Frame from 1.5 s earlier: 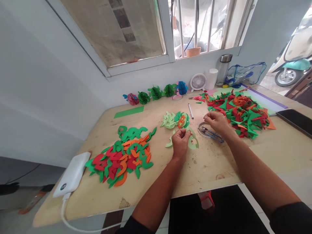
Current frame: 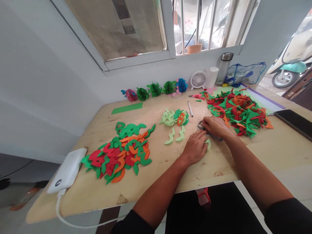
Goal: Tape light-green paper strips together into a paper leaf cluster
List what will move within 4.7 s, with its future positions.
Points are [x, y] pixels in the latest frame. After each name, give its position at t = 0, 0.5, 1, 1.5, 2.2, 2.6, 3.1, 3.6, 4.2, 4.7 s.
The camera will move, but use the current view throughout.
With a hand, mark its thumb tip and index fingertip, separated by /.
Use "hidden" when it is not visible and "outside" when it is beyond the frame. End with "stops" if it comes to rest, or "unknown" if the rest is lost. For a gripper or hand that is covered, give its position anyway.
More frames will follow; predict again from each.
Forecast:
right hand: [204, 124]/[204, 125] [205, 125]/[205, 127] [204, 124]/[204, 127] [205, 125]/[204, 126] [204, 126]/[204, 127] [204, 119]/[205, 121] [209, 115]/[209, 118] [221, 116]/[221, 119] [213, 114]/[214, 117] [206, 124]/[204, 123]

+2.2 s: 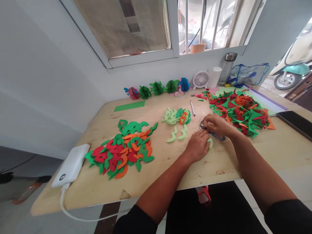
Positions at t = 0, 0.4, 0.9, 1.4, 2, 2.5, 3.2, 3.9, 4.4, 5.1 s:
right hand: [206, 125]/[206, 127] [206, 118]/[208, 120] [212, 114]/[212, 117] [224, 115]/[225, 118] [217, 113]/[217, 116] [209, 123]/[207, 122] [207, 125]/[205, 122] [209, 122]/[205, 118] [209, 125]/[203, 120] [208, 126]/[203, 120]

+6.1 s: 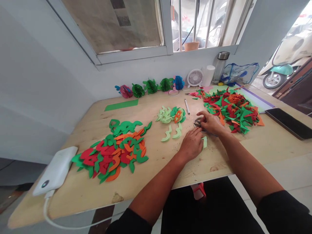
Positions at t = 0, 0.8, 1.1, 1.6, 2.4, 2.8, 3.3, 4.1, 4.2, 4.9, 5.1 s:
light-green curved paper leaf cluster: [205, 141] [205, 141] [205, 141] [205, 141] [195, 135] [189, 134] [189, 133] [188, 134] [188, 134] [192, 131] [194, 129]
left hand: [202, 141]/[205, 140] [202, 141]/[205, 140] [202, 141]/[205, 140] [202, 141]/[205, 140] [197, 128]/[196, 132] [192, 124]/[189, 128] [191, 123]/[188, 126] [190, 123]/[187, 126] [189, 123]/[187, 127] [191, 126]/[187, 119] [191, 128]/[192, 120]
right hand: [204, 124]/[197, 117] [203, 124]/[196, 118] [204, 124]/[196, 117] [204, 121]/[198, 115] [199, 116]/[197, 112] [199, 117]/[195, 112] [198, 118]/[194, 113] [194, 120]/[191, 114] [193, 121]/[190, 115] [191, 123]/[189, 116] [193, 120]/[191, 114]

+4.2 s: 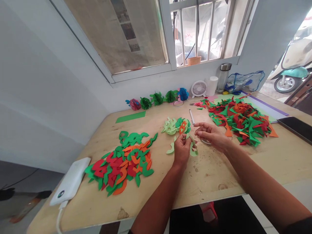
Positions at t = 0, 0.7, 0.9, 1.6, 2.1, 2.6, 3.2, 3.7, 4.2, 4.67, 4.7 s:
light-green curved paper leaf cluster: [193, 147] [197, 143] [199, 141] [194, 143] [194, 143] [194, 143] [194, 143] [194, 142] [193, 141] [192, 138] [191, 138]
left hand: [193, 136]/[191, 139] [196, 139]/[192, 131] [196, 140]/[197, 132] [192, 140]/[194, 136] [192, 139]/[193, 136] [191, 139]/[193, 136] [191, 139]/[193, 136] [190, 139]/[192, 136] [190, 138]/[192, 135] [188, 139]/[190, 133] [188, 139]/[190, 133]
right hand: [197, 134]/[194, 127] [195, 135]/[193, 128] [198, 133]/[196, 125] [205, 123]/[199, 119] [203, 128]/[199, 118] [204, 127]/[199, 117] [204, 125]/[199, 118] [207, 122]/[201, 122] [208, 122]/[208, 125] [199, 133]/[196, 134] [199, 134]/[195, 134]

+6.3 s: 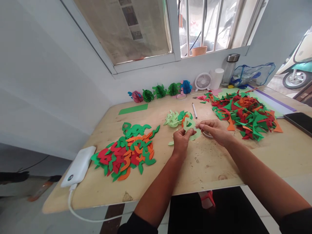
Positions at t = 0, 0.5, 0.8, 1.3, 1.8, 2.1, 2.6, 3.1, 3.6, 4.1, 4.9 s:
right hand: [199, 126]/[196, 128] [198, 127]/[196, 130] [198, 127]/[196, 130] [197, 130]/[190, 129] [197, 130]/[190, 129] [196, 131]/[189, 130] [196, 129]/[190, 129] [197, 126]/[194, 128] [198, 127]/[195, 128] [197, 128]/[194, 128] [197, 128]/[196, 130]

